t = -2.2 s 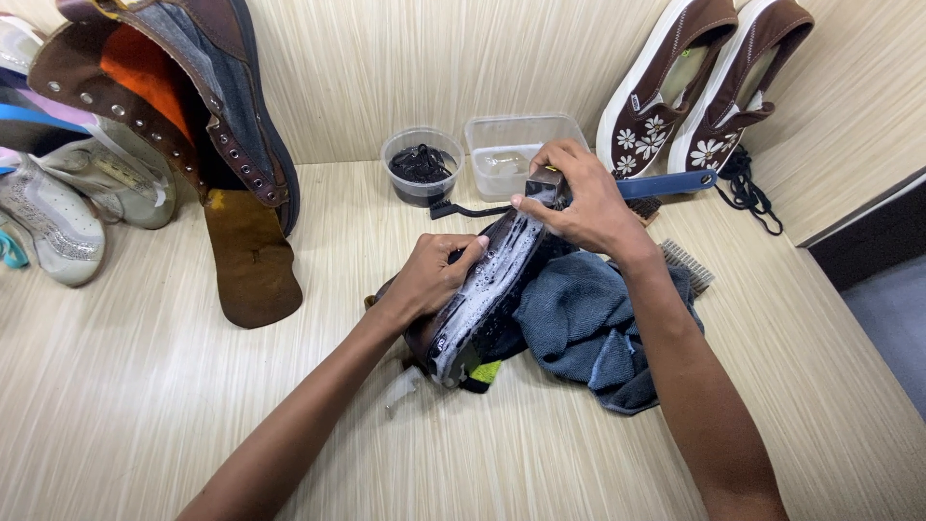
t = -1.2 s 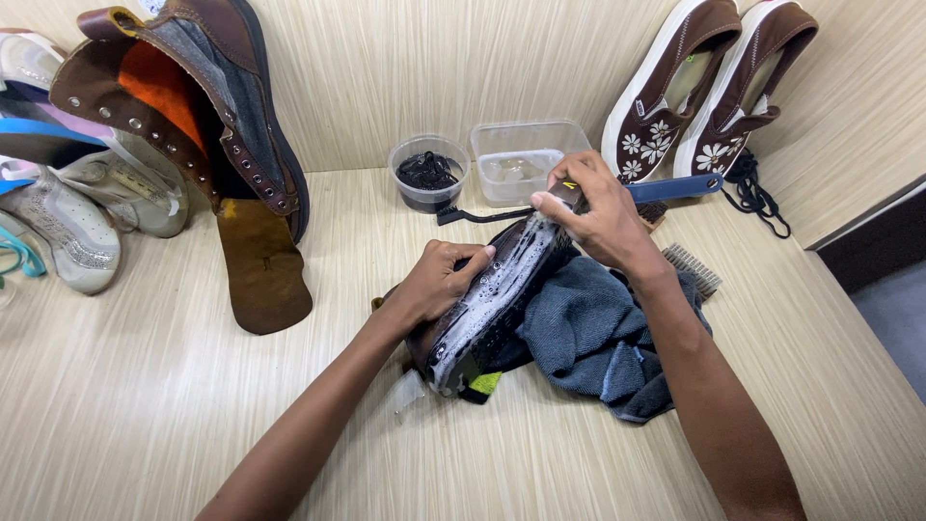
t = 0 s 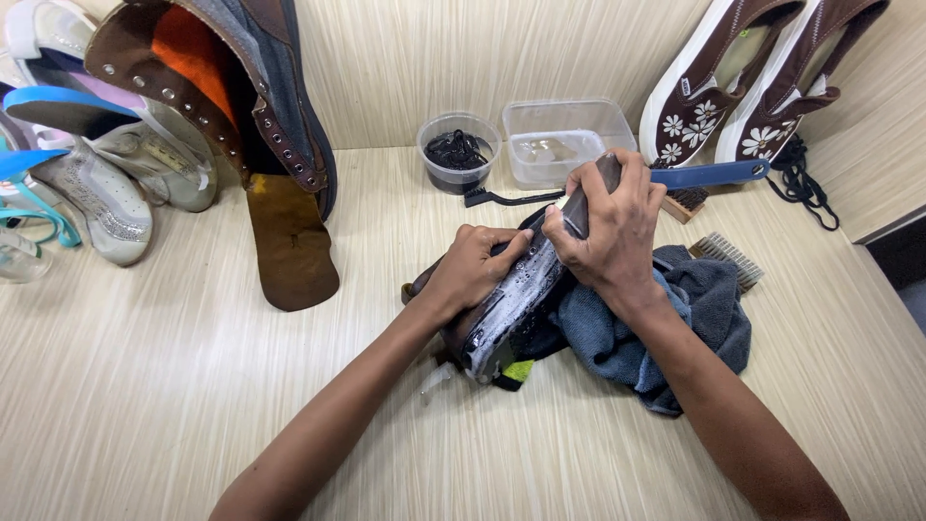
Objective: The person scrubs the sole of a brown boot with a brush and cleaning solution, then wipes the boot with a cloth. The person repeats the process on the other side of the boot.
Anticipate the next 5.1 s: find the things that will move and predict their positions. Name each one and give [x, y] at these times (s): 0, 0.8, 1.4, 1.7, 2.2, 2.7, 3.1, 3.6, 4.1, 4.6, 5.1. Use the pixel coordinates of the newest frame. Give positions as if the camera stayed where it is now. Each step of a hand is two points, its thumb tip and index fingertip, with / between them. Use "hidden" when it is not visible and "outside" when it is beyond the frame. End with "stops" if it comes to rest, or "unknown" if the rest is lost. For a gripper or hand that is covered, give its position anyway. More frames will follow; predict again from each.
brown boot with black sole: [506, 297] [516, 277] [523, 273] [535, 268] [536, 267] [541, 254] [547, 247] [547, 244] [503, 305] [490, 309] [506, 298]
dark wooden scrub brush: [586, 200] [524, 298] [444, 383] [477, 354] [485, 356] [503, 312] [507, 310] [513, 309] [552, 241] [526, 291] [563, 245]
left hand: [525, 232]/[515, 267] [521, 228]/[512, 263] [522, 229]/[532, 246] [524, 231]/[527, 259] [522, 231]/[522, 262] [525, 231]/[521, 262] [523, 231]/[523, 258] [527, 235]/[521, 266] [530, 226]/[527, 262] [523, 232]/[516, 269] [530, 230]/[518, 271]
right hand: [547, 217]/[578, 193] [498, 329]/[509, 292] [417, 398]/[416, 373] [445, 364]/[447, 339] [449, 370]/[459, 350] [455, 343]/[478, 304] [458, 346]/[488, 305] [475, 352]/[490, 301] [515, 257]/[546, 236] [497, 310]/[517, 288] [542, 244]/[564, 232]

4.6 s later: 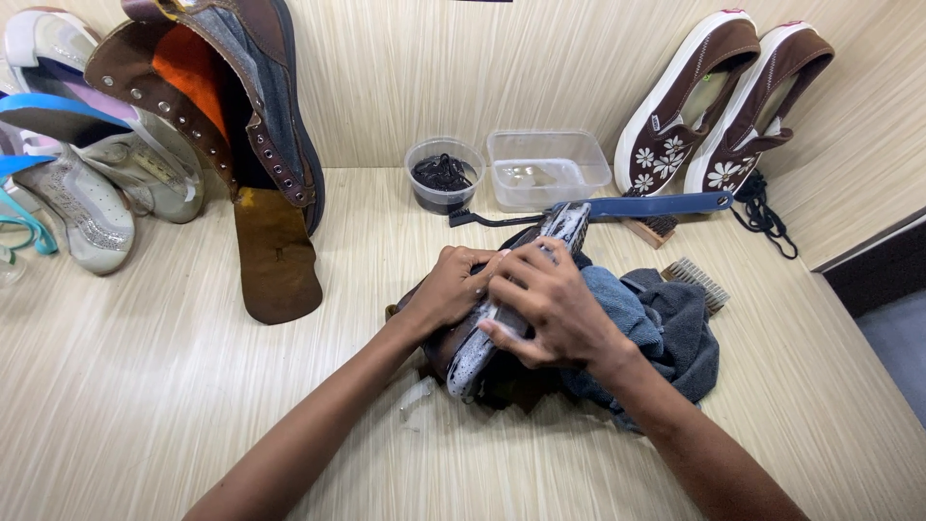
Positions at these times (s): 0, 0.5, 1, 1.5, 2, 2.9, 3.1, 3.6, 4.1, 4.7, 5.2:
brown boot with black sole: [472, 326] [487, 314] [488, 314] [492, 312] [492, 311] [494, 313] [493, 315] [495, 315] [493, 316] [488, 319] [481, 324]
dark wooden scrub brush: [506, 307] [542, 264] [559, 278] [563, 227] [573, 218] [583, 207] [582, 218] [590, 201] [586, 214] [568, 244] [548, 242]
left hand: [505, 252]/[498, 287] [512, 250]/[499, 288] [506, 255]/[500, 291] [505, 255]/[501, 288] [515, 265]/[520, 263] [518, 276]/[522, 267] [519, 273]/[523, 266] [515, 272]/[520, 263] [516, 273]/[522, 264] [511, 263]/[520, 267] [500, 254]/[509, 275]
right hand: [479, 325]/[498, 305] [522, 262]/[544, 252] [530, 294]/[547, 279] [537, 234]/[558, 225] [548, 217]/[566, 220] [554, 215]/[573, 215] [554, 232]/[573, 230] [567, 206]/[589, 208] [557, 224]/[567, 225] [539, 263]/[549, 255] [521, 256]/[534, 249]

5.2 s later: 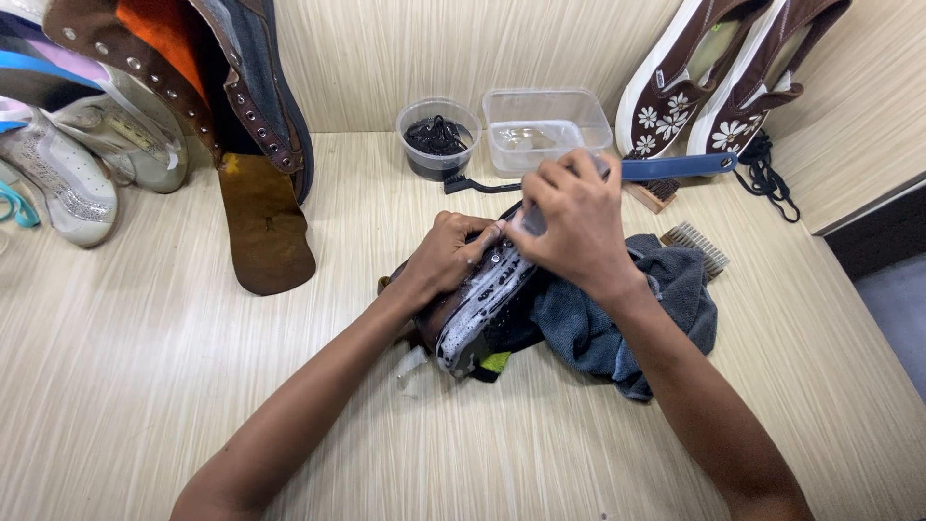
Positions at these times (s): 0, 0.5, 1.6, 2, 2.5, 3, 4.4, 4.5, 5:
brown boot with black sole: [477, 292] [472, 297] [494, 264] [509, 256] [508, 269] [506, 271] [470, 305] [470, 305] [473, 295]
dark wooden scrub brush: [547, 207] [514, 289] [478, 307] [464, 336] [448, 388] [446, 382] [501, 289] [510, 262] [525, 267]
left hand: [497, 221]/[506, 243] [497, 227]/[491, 257] [500, 225]/[487, 260] [505, 221]/[465, 248] [505, 222]/[471, 254] [507, 223]/[470, 256] [508, 232]/[486, 264] stops
right hand: [518, 222]/[532, 214] [485, 307]/[498, 296] [451, 310]/[474, 296] [442, 328]/[466, 319] [424, 374]/[410, 369] [407, 395]/[388, 383] [477, 307]/[482, 283] [483, 280]/[500, 258] [493, 292]/[508, 267]

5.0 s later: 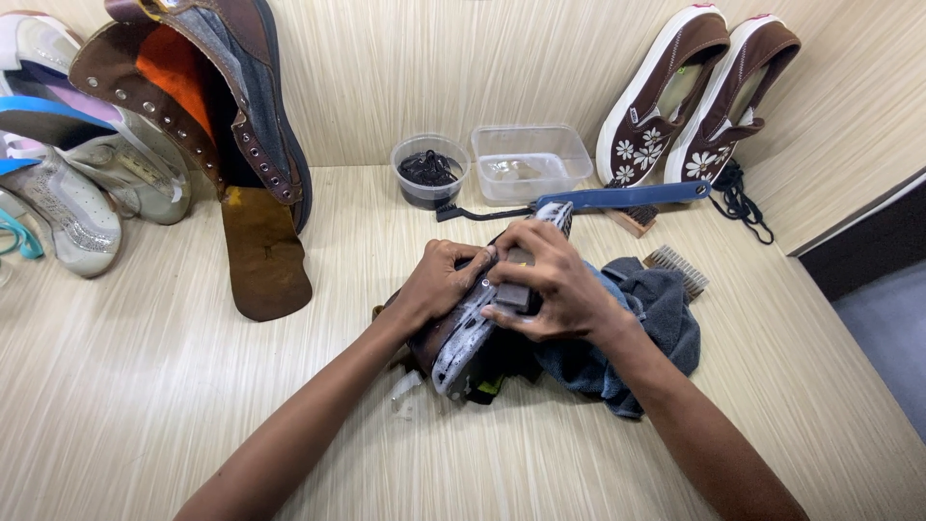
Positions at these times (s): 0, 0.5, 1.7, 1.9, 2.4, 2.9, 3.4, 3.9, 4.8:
brown boot with black sole: [466, 316] [476, 307] [485, 307] [483, 307] [486, 309] [483, 308] [479, 313] [478, 310] [471, 320]
dark wooden scrub brush: [514, 287] [550, 238] [580, 194] [581, 197] [593, 196] [572, 201] [565, 228] [566, 234] [529, 239]
left hand: [491, 249]/[484, 283] [490, 250]/[485, 282] [518, 286]/[513, 259] [517, 287]/[514, 260] [513, 285]/[510, 260] [513, 281]/[512, 264] [515, 278]/[512, 259] [507, 265]/[510, 268] [502, 263]/[505, 257]
right hand: [484, 312]/[497, 287] [520, 242]/[536, 232] [570, 175]/[570, 197] [575, 178]/[566, 197] [588, 159]/[571, 187] [555, 187]/[565, 196] [539, 223]/[552, 217] [539, 241]/[557, 228] [500, 261]/[517, 248]

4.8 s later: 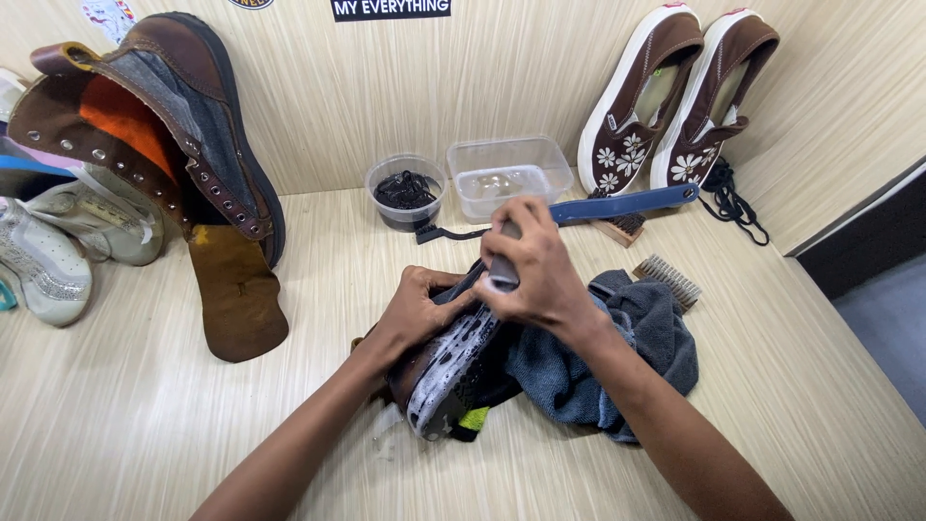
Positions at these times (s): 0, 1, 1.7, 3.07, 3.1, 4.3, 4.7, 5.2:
brown boot with black sole: [451, 347] [453, 353] [448, 355] [465, 333] [464, 334] [464, 338] stops
dark wooden scrub brush: [505, 260] [466, 272] [483, 292] [580, 241] [580, 240] hidden [531, 268] [531, 268]
blue microfiber cloth: [564, 369] [564, 369] [564, 369] [564, 369] [564, 369] [554, 316] [552, 317] [525, 325]
right hand: [475, 286]/[495, 270] [473, 294]/[497, 279] [468, 322]/[486, 299] [589, 189]/[572, 217] [592, 190]/[577, 217] [545, 245]/[541, 203] [566, 253]/[542, 212] [543, 271]/[531, 229]

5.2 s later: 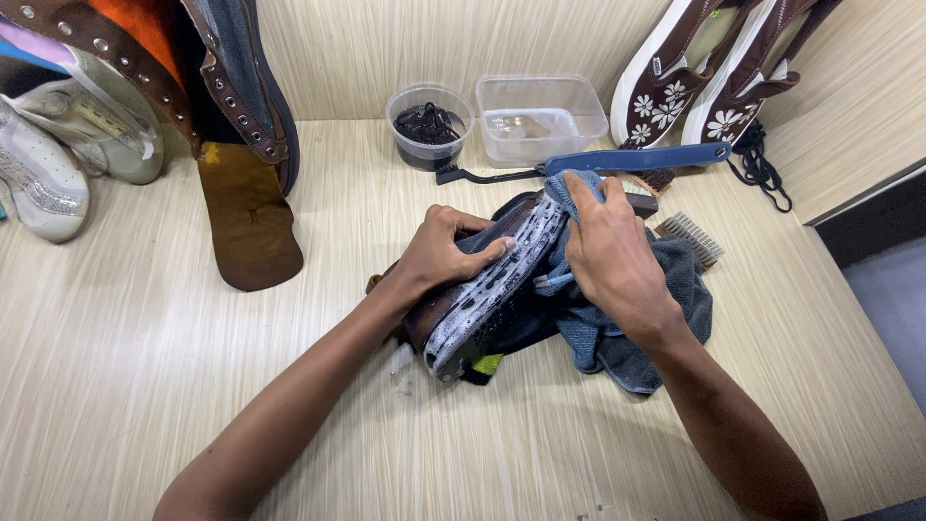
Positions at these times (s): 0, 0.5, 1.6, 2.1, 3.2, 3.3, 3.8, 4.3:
brown boot with black sole: [480, 287] [479, 290] [491, 285] [484, 287] [515, 255] [522, 249] [515, 243] [488, 276]
blue microfiber cloth: [576, 268] [576, 255] [614, 243] [573, 283] [481, 337] [482, 337] [475, 337] [493, 329]
left hand: [508, 244]/[514, 232] [506, 234]/[514, 229] [504, 234]/[517, 231] [505, 235]/[518, 234] [496, 218]/[455, 250] [497, 218]/[455, 249] [498, 219]/[462, 251] [469, 195]/[473, 216]
right hand: [578, 219]/[568, 174] [557, 253]/[559, 203] [612, 167]/[613, 145] [585, 189]/[552, 189] [437, 401]/[417, 333] [482, 380]/[423, 312] [509, 341]/[449, 276] [497, 308]/[459, 271]

